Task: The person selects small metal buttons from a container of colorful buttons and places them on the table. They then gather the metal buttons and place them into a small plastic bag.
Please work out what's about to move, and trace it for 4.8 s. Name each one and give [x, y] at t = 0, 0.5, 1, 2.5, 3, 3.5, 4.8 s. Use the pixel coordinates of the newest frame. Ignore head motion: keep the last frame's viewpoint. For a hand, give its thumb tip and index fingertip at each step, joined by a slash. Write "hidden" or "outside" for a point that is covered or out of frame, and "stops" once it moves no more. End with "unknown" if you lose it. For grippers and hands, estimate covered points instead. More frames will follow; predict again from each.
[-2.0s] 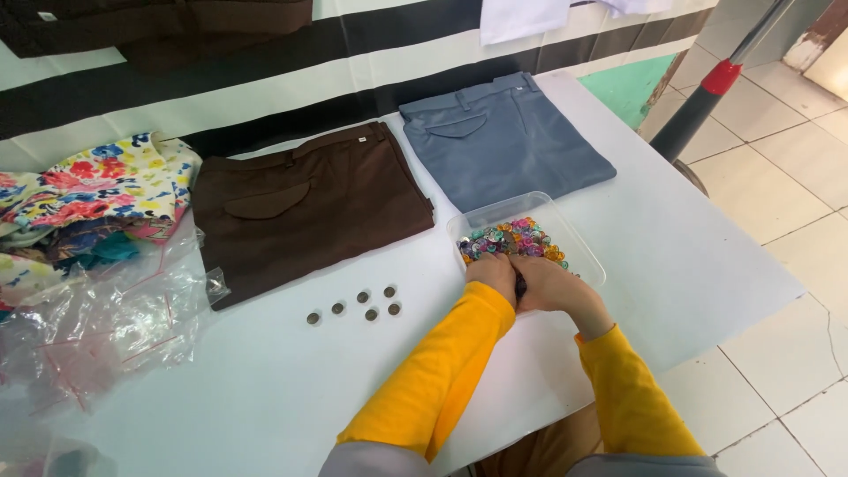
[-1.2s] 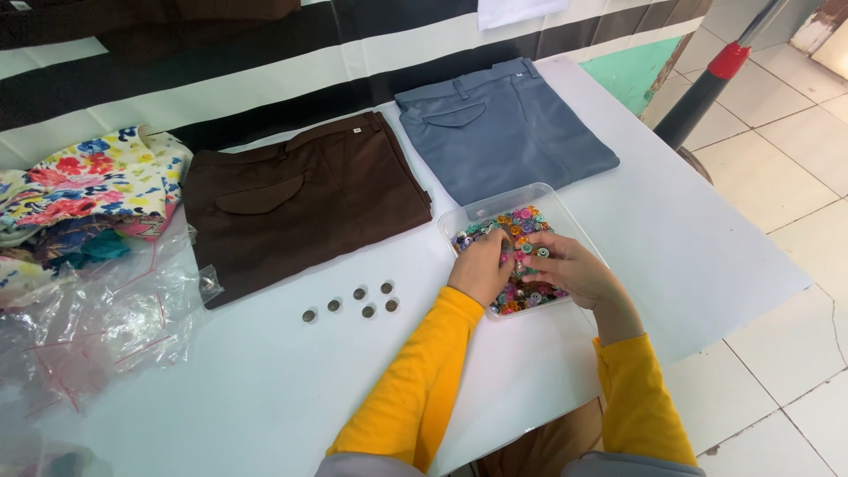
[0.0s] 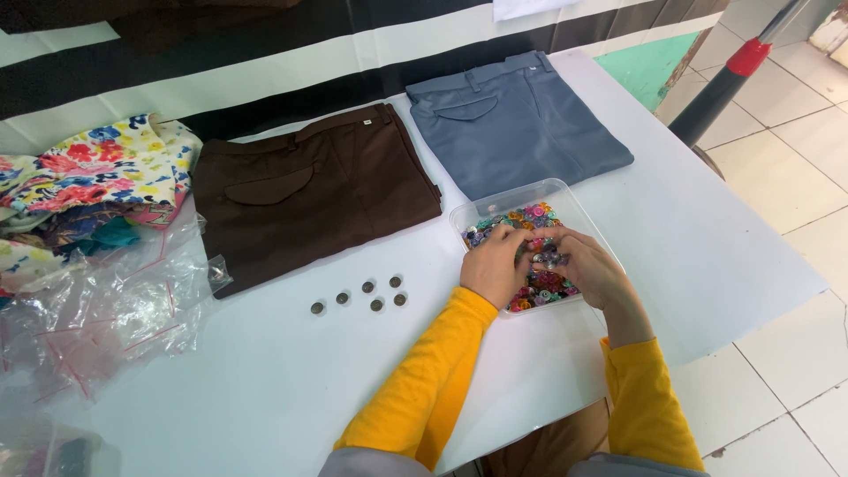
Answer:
small metal button: hidden hidden hidden hidden [335, 310] [327, 326] [322, 327]
small metal button: hidden hidden hidden hidden [401, 291] [359, 317] [353, 315]
left hand: [526, 257]/[531, 240] [538, 261]/[536, 250] [527, 257]/[518, 250] [514, 235]/[521, 227] [344, 312]/[341, 307] [332, 325]/[333, 322] [331, 335]/[324, 322]
right hand: [555, 249]/[529, 233] [554, 251]/[537, 233] [536, 259]/[533, 227] [540, 234]/[528, 232] [401, 299]/[394, 292] [354, 314]/[353, 315] [349, 322]/[347, 315]

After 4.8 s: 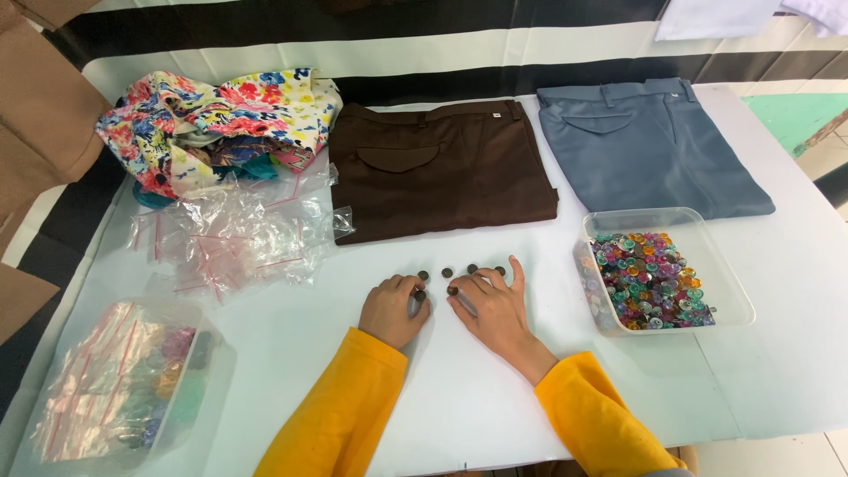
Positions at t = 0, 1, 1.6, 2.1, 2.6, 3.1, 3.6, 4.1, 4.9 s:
left hand: [426, 303]/[421, 290] [460, 313]/[460, 299] [456, 314]/[459, 297] [487, 331]/[494, 316] [623, 302]/[639, 255] [607, 275]/[613, 253] [631, 264]/[643, 246] [653, 251]/[651, 243] [655, 259]/[660, 247]
right hand: [453, 295]/[453, 288] [478, 294]/[475, 293] [479, 295]/[478, 291] [502, 318]/[496, 308] [647, 276]/[656, 230] [638, 276]/[622, 254] [663, 262]/[654, 243] [663, 261]/[657, 243] [670, 254]/[658, 249]

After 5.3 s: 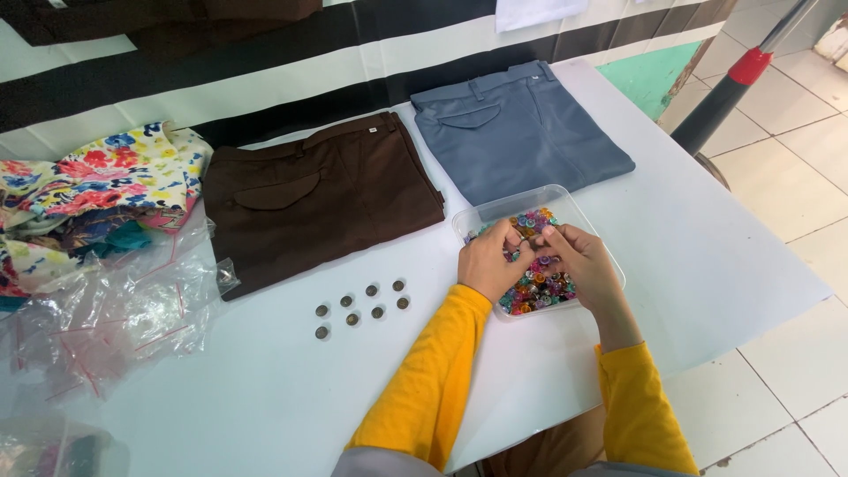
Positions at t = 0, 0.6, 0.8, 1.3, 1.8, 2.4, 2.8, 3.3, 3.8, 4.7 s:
small metal button: hidden hidden hidden [473, 254] [300, 330] stops
small metal button: hidden hidden hidden hidden [262, 350] [292, 360] stops
small clear zip bag with red seal: hidden hidden hidden hidden hidden hidden hidden hidden [141, 375] [178, 385]
left hand: [526, 246]/[514, 246] [521, 243]/[524, 233] [519, 245]/[525, 239] [411, 312]/[417, 309] [264, 357]/[254, 344] [289, 359]/[292, 354] [289, 359]/[291, 351] [249, 385]/[239, 366] [162, 406]/[142, 379] [198, 391]/[190, 380]
right hand: [544, 225]/[536, 243] [543, 224]/[535, 247] [532, 242]/[527, 244] [487, 258]/[472, 250] [308, 329]/[300, 329] [294, 325]/[290, 325] [275, 332]/[268, 323] [230, 405]/[216, 394] [171, 401]/[149, 370] [187, 375]/[172, 376]

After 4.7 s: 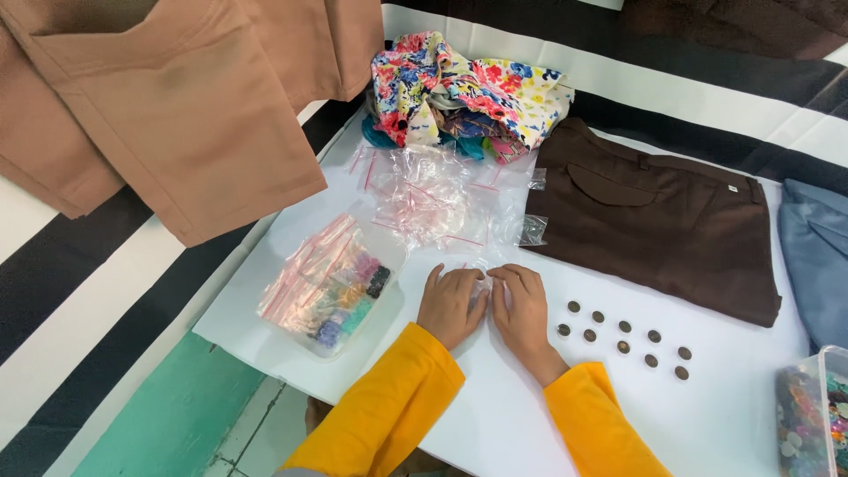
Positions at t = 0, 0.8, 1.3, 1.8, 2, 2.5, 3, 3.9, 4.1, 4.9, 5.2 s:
small clear zip bag with red seal: [482, 280] [608, 296] [597, 308] [607, 312] [609, 310] [605, 301] [609, 308] [602, 318] [600, 313] [586, 292] [545, 251]
left hand: [487, 294]/[481, 281] [594, 311]/[592, 305] [592, 310]/[588, 311] [596, 313]/[590, 314] [599, 318]/[592, 313] [614, 327]/[609, 312] [619, 331]/[590, 289] [607, 329]/[639, 305] [608, 334]/[625, 297] [601, 307]/[602, 269] [563, 258]/[548, 224]
right hand: [501, 280]/[491, 272] [631, 335]/[659, 315] [640, 325]/[625, 325] [634, 333]/[631, 323] [641, 332]/[633, 322] [639, 331]/[630, 320] [639, 320]/[634, 325] [624, 322]/[623, 320] [642, 326]/[647, 317] [623, 328]/[633, 302] [556, 326]/[563, 294]

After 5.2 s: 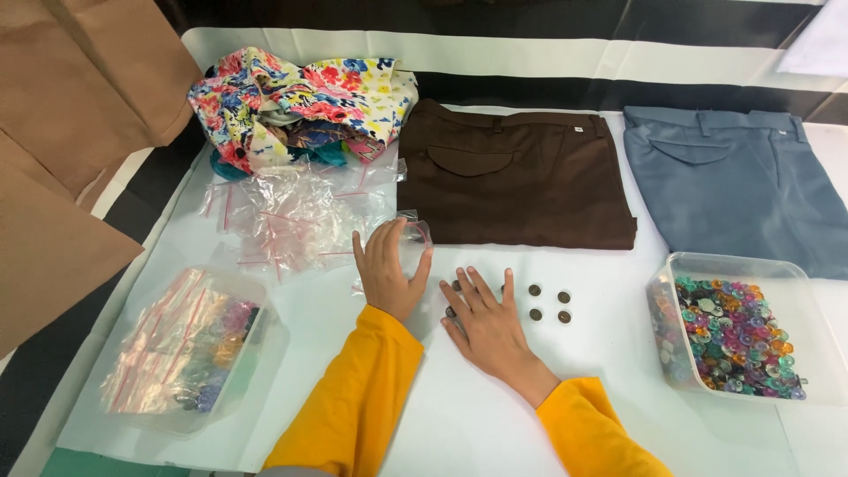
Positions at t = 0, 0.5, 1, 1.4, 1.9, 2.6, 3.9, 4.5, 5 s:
small metal button: [457, 285] [477, 290] [501, 296] [501, 303] hidden hidden hidden hidden hidden
small metal button: [450, 311] [475, 307] [504, 301] [508, 309] hidden hidden hidden hidden hidden
small clear zip bag with red seal: [412, 248] [431, 259] [478, 310] [476, 308] [447, 277] [422, 267] [481, 308] [478, 306] [442, 275]
left hand: [431, 249]/[406, 221] [448, 260]/[428, 232] [503, 318]/[492, 287] [499, 313]/[489, 283] [470, 283]/[444, 250] [445, 265]/[412, 244] [504, 321]/[493, 281] [503, 318]/[486, 276] [467, 276]/[440, 242]
right hand: [442, 318]/[441, 284] [465, 332]/[445, 331] [504, 308]/[506, 306] [500, 305]/[501, 303] [498, 306]/[504, 283] [471, 314]/[469, 296] [500, 300]/[502, 291] [513, 300]/[507, 283] [503, 326]/[486, 294]

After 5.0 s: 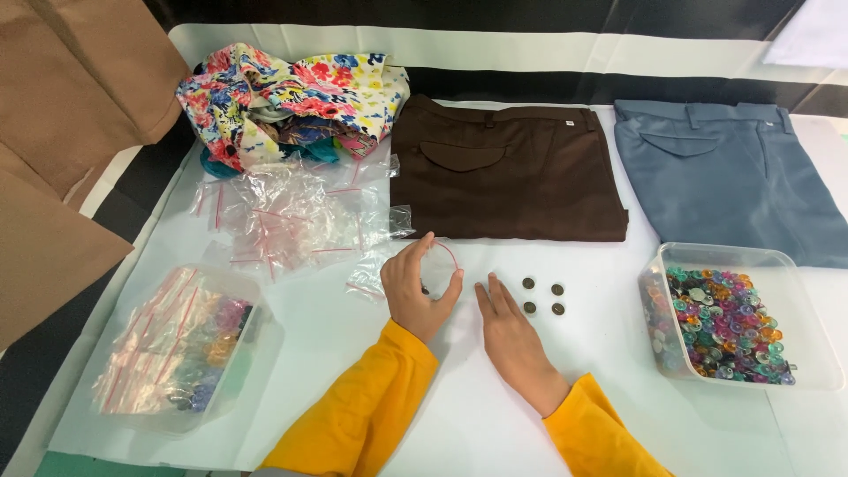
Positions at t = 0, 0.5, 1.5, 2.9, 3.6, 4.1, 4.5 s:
small metal button: [529, 282] [529, 282] hidden [497, 294] hidden hidden hidden
small clear zip bag with red seal: [436, 270] [450, 277] [456, 279] [478, 309] [457, 281] [474, 299] [484, 316]
left hand: [461, 271]/[433, 237] [474, 287]/[453, 248] [478, 289]/[456, 248] [501, 321]/[494, 280] [478, 288]/[458, 252] [496, 311]/[484, 271] [501, 324]/[499, 290]
right hand: [497, 320]/[480, 289] [488, 296]/[477, 286] [517, 288]/[513, 255] [497, 298]/[495, 287] [542, 311]/[540, 275] [510, 296]/[509, 285] [501, 311]/[499, 301]

